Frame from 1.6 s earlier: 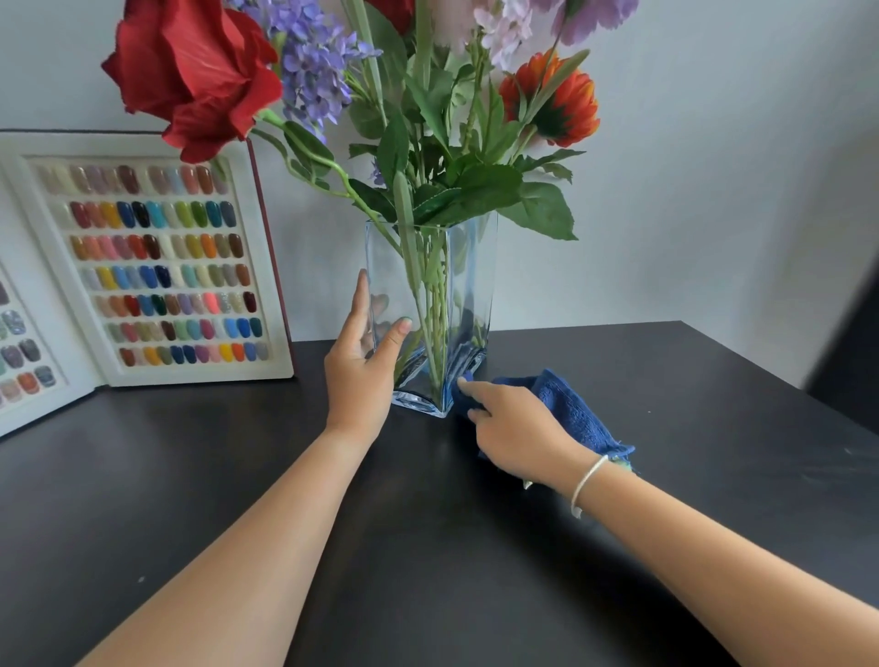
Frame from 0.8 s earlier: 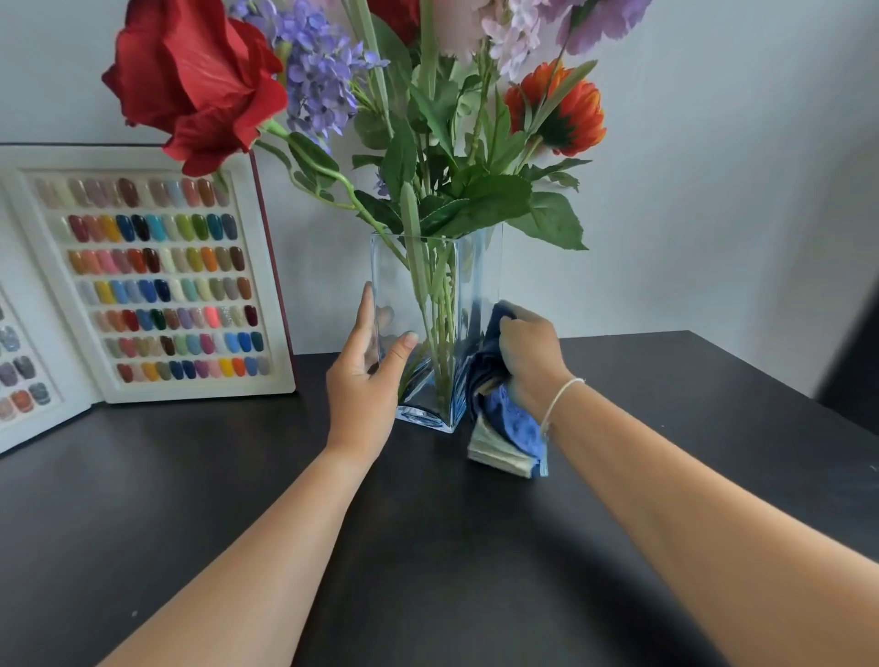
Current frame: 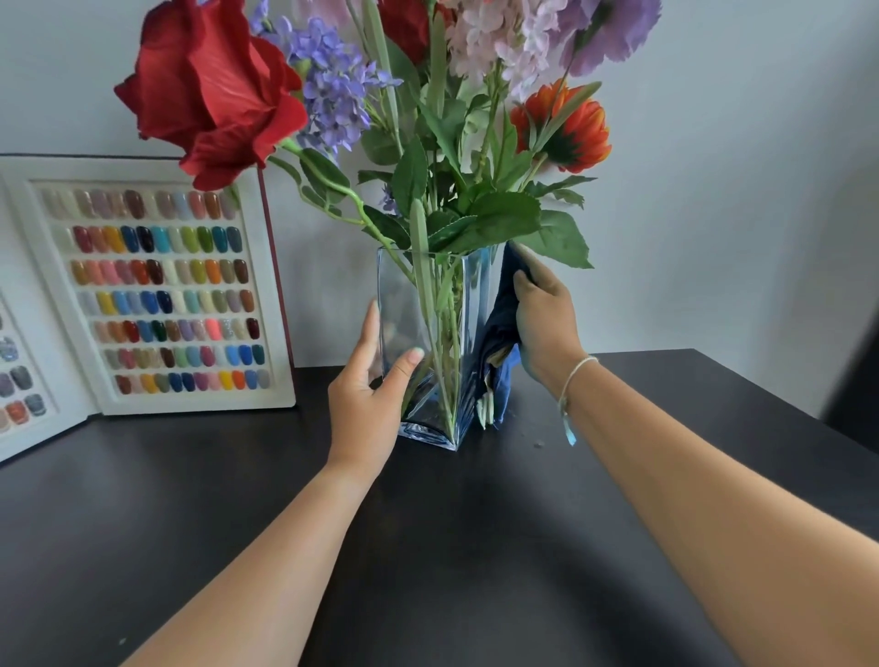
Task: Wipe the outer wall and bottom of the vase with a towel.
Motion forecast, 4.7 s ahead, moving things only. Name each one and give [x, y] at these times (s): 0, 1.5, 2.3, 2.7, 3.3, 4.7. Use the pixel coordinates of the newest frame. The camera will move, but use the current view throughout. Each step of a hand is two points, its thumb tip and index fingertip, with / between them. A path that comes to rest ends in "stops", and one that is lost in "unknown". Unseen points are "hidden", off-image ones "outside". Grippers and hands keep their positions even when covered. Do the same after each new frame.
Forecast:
blue towel: [500, 337] [475, 375] [488, 350] [493, 397] [645, 390] [627, 411]
glass vase with flowers: [438, 327] [434, 330] [437, 327] [440, 328] [445, 331] [462, 328]
left hand: [420, 350]/[376, 296] [427, 354]/[382, 293] [421, 349]/[370, 292] [422, 349]/[380, 293] [423, 350]/[381, 295] [479, 362]/[374, 292]
right hand: [517, 280]/[499, 254] [500, 305]/[477, 258] [508, 276]/[494, 239] [503, 340]/[469, 303] [644, 328]/[610, 321] [659, 365]/[627, 342]

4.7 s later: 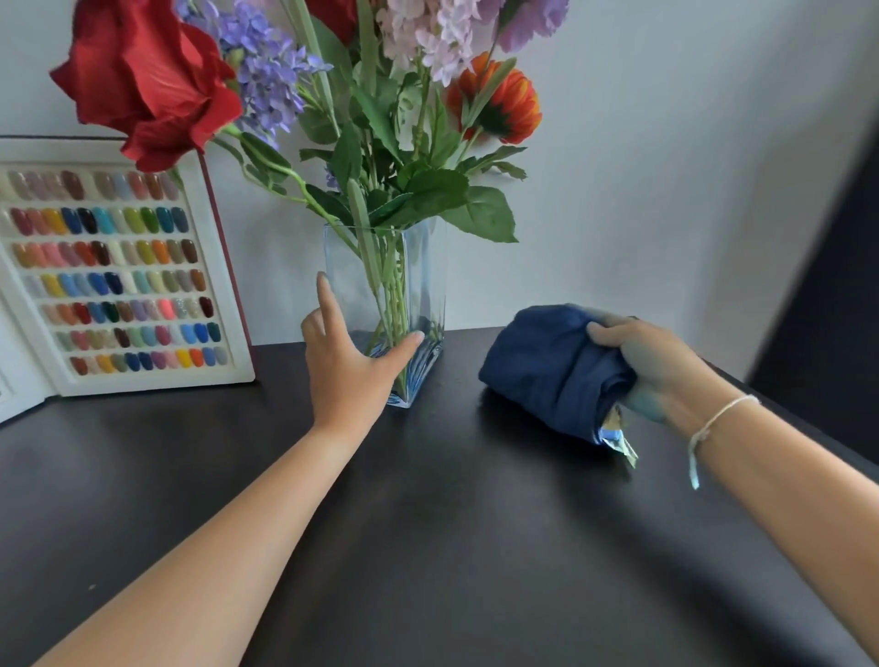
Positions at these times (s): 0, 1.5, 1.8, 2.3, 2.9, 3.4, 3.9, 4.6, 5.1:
blue towel: [556, 371] [495, 412] [495, 412] [495, 412] [514, 409] [532, 389] [451, 439] [416, 470] [383, 382]
glass vase with flowers: [389, 298] [400, 283] stops
left hand: [422, 331]/[321, 268] [352, 311]/[330, 267] [351, 309]/[330, 265] [342, 308]/[322, 274] [439, 385]/[422, 371] [438, 361]/[441, 352] [347, 349]/[356, 343] [371, 446]/[376, 430] [353, 381]/[358, 346]
right hand: [583, 329]/[557, 309] [449, 362]/[431, 343] [448, 300]/[452, 281] [460, 306]/[459, 281] [506, 377]/[500, 369] [529, 328]/[527, 313] [503, 347]/[479, 326] [451, 429]/[447, 419] [390, 391]/[386, 366]

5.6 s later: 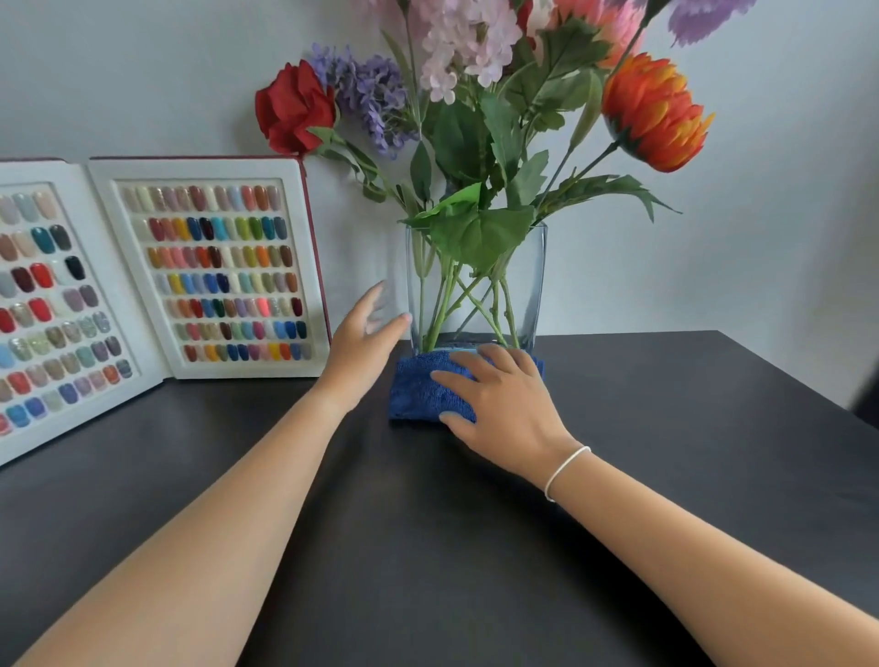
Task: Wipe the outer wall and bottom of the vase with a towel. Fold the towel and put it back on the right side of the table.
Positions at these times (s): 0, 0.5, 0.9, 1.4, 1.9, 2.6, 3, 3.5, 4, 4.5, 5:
blue towel: [446, 386] [458, 383] [482, 385] [557, 382] [558, 381] [519, 387] [461, 384] [485, 382] [585, 391] [642, 415] [786, 578]
left hand: [407, 310]/[387, 277] [439, 308]/[414, 271] [430, 308]/[414, 274] [430, 306]/[411, 272] [447, 284]/[416, 255] [432, 290]/[421, 267] [428, 291]/[417, 271] [429, 294]/[416, 273] [425, 293]/[413, 273] [377, 337]/[389, 324] [650, 467]/[644, 456]
right hand: [439, 408]/[429, 365] [455, 399]/[422, 380] [505, 394]/[453, 379] [580, 393]/[530, 383] [548, 403]/[527, 382] [496, 400]/[469, 381] [438, 388]/[409, 369] [464, 387]/[433, 370] [562, 387]/[532, 374] [650, 360]/[635, 360] [838, 470]/[781, 438]

